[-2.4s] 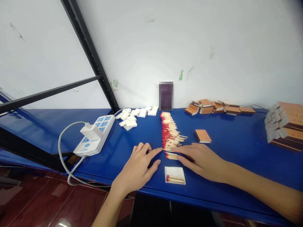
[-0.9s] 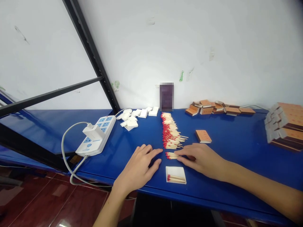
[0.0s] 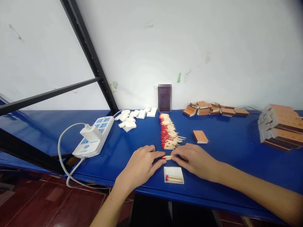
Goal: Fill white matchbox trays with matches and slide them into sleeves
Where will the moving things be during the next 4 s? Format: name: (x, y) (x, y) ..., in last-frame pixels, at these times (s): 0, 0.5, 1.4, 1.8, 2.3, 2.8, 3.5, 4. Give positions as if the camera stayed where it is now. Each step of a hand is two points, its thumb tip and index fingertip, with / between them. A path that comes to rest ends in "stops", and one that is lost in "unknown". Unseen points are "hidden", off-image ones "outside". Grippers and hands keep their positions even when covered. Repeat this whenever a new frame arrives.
small bunch of red-tipped matches: (168, 158) (170, 156) (174, 173) (174, 173) (175, 169) (177, 170) hidden hidden
left hand: (165, 160)/(166, 155) (164, 157)/(162, 156) (166, 174)/(163, 175) (167, 176)/(166, 176) (170, 182)/(172, 164) (168, 182)/(171, 163) (170, 188)/(174, 170) (159, 157)/(163, 152)
right hand: (173, 157)/(171, 159) (173, 157)/(175, 159) (181, 171)/(182, 174) (180, 172)/(181, 176) (182, 176)/(177, 172) (183, 176)/(179, 172) (182, 150)/(182, 152) (184, 148)/(185, 153)

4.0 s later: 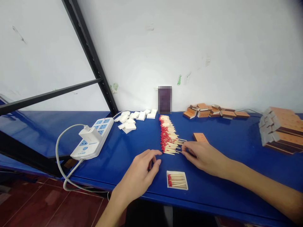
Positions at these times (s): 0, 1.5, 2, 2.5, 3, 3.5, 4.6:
left hand: (160, 160)/(164, 154) (161, 162)/(165, 153) (161, 163)/(167, 157) (162, 163)/(168, 155) (163, 164)/(167, 156) stops
right hand: (185, 150)/(186, 156) (178, 158)/(177, 160) (178, 159)/(175, 161) (179, 159)/(175, 163) (177, 161)/(169, 156) (178, 160)/(171, 159) (176, 161)/(170, 154)

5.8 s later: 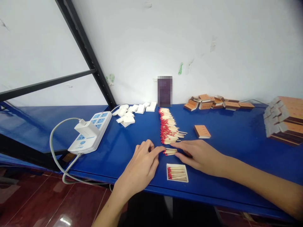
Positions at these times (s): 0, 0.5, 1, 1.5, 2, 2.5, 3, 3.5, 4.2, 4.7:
left hand: (156, 155)/(167, 149) (153, 155)/(164, 144) (154, 155)/(165, 144) (155, 154)/(165, 146) (155, 155)/(167, 146) (155, 155)/(167, 148) (156, 154)/(166, 145) (158, 153)/(166, 145) (169, 152)/(166, 150) (168, 153)/(166, 152)
right hand: (177, 153)/(169, 146) (177, 154)/(169, 145) (177, 154)/(170, 147) (177, 154)/(170, 150) (177, 153)/(169, 145) (177, 153)/(169, 144) (176, 153)/(170, 148) (175, 154)/(171, 154) (174, 153)/(175, 154) (176, 151)/(176, 153)

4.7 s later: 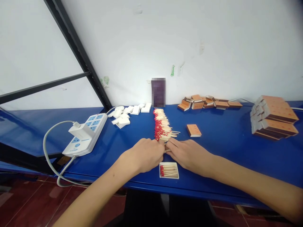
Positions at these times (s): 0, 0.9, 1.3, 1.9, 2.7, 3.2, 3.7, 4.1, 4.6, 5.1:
small bunch of red-tipped matches: (167, 151) (168, 167) (168, 167) (169, 166) hidden hidden hidden hidden hidden hidden
left hand: (162, 152)/(160, 152) (163, 180)/(165, 160) (165, 177)/(167, 165) (165, 177)/(170, 169) (166, 181)/(173, 173) unknown
right hand: (169, 151)/(170, 152) (175, 173)/(177, 175) (171, 167)/(175, 172) (173, 168)/(176, 171) (172, 162)/(176, 164) (126, 199)/(129, 198) (145, 180)/(150, 182) (171, 148)/(171, 149) (170, 146)/(171, 151) (173, 145)/(175, 150)

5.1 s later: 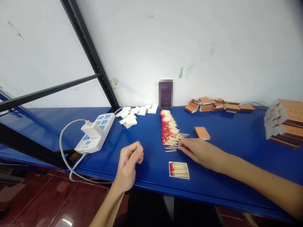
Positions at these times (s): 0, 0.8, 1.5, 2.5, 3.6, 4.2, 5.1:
left hand: (141, 145)/(136, 160) (161, 156)/(162, 144) (162, 156)/(165, 145) (162, 158)/(166, 148) (160, 155)/(163, 153) (161, 156)/(166, 149) (162, 157)/(167, 150)
right hand: (180, 147)/(182, 152) (181, 147)/(181, 150) (177, 149)/(177, 151) (177, 149)/(171, 147) (175, 151)/(173, 152) (176, 151)/(173, 152) (182, 152)/(182, 154)

